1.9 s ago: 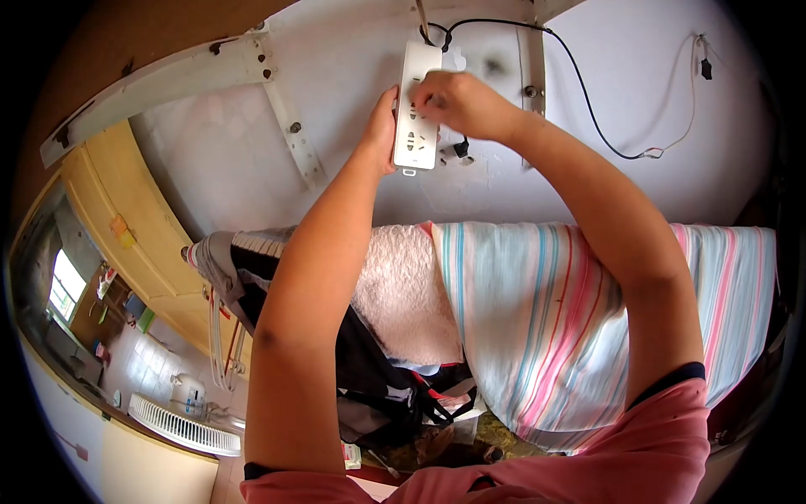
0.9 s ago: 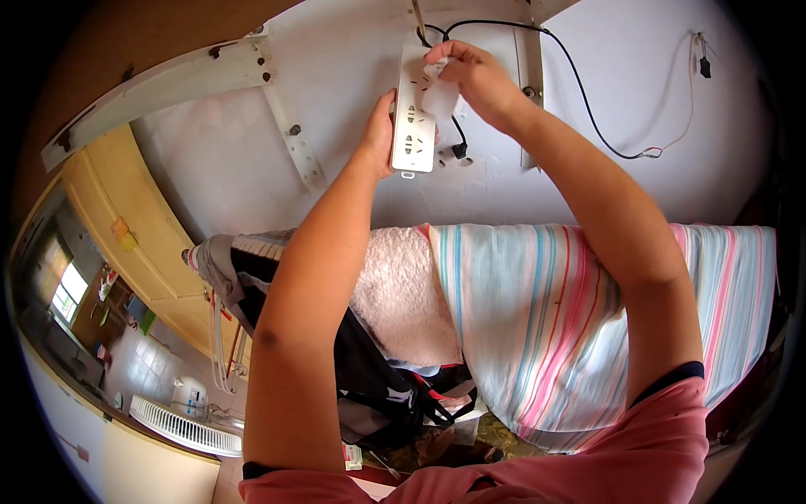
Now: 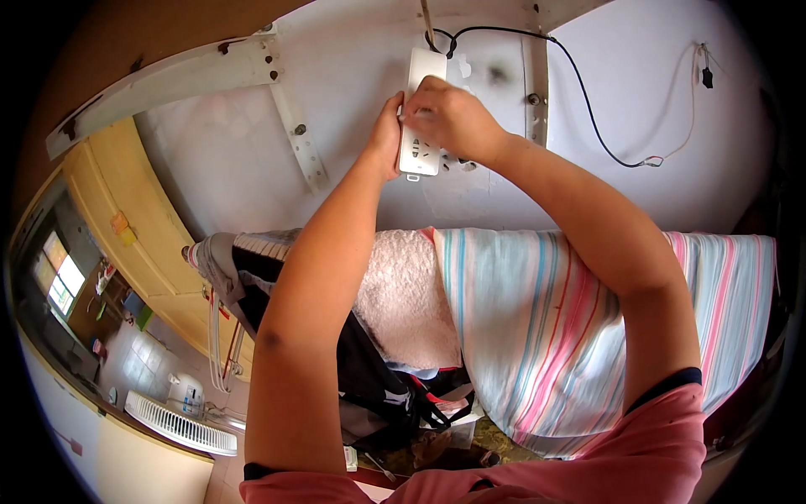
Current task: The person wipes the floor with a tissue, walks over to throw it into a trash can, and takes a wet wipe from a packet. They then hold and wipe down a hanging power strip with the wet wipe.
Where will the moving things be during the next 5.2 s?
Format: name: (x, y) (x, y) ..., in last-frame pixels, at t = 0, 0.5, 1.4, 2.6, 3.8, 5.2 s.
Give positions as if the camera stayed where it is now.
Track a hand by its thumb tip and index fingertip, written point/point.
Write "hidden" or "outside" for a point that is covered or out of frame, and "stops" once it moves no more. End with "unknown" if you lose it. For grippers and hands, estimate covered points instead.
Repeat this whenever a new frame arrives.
white wet wipe: (411, 113) (428, 93) (418, 112) (430, 109) (425, 141) (421, 120)
right hand: (413, 118)/(415, 113) (426, 99)/(423, 95) (419, 115)/(417, 111) (428, 120)/(426, 117) (428, 152)/(425, 148) (418, 127)/(412, 123)

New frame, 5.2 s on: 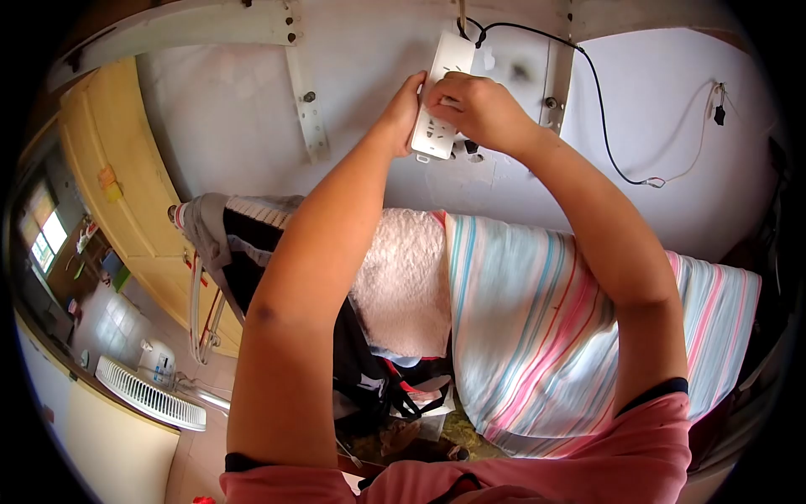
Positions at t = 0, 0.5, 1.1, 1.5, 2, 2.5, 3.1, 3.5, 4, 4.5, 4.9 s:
white wet wipe: (446, 102) (445, 126) (443, 122) (438, 135) (495, 70) (478, 82) (460, 97) (428, 143) (441, 121) (473, 91) (445, 152)
right hand: (441, 109)/(436, 104) (444, 137)/(439, 132) (439, 130)/(436, 125) (438, 145)/(433, 139) (493, 62)/(494, 68) (478, 56)/(479, 56) (461, 100)/(456, 89) (422, 149)/(418, 143) (436, 126)/(431, 122) (472, 81)/(471, 77) (445, 160)/(444, 160)

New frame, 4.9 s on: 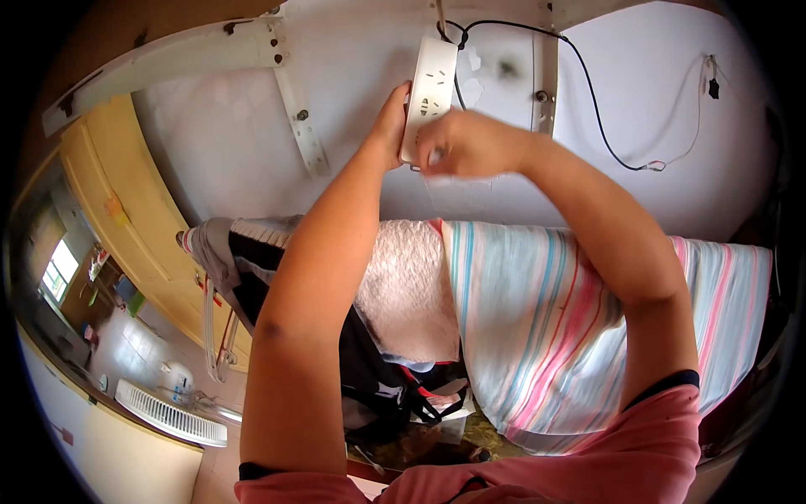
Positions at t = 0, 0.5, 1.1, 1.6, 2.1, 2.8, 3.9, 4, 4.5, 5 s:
white power strip: (429, 100) (432, 102) (417, 102) (417, 107) (416, 96) (418, 96) (416, 99) (413, 99) (418, 105) (417, 106)
white wet wipe: (436, 159) (477, 90) (454, 55) (435, 59) (393, 152) (398, 146) (396, 156) (389, 167) (447, 44) (426, 55)
left hand: (407, 79)/(445, 92) (417, 73)/(445, 96) (398, 81)/(427, 105) (401, 85)/(429, 108) (391, 85)/(420, 99) (400, 89)/(425, 108) stops
right hand: (437, 167)/(435, 167) (473, 84)/(478, 88) (468, 55)/(466, 49) (442, 62)/(445, 56) (414, 144)/(410, 142) (417, 138)/(414, 136) (408, 158)/(415, 149) (407, 164)/(409, 157) (464, 67)/(446, 52) (451, 76)/(429, 48)

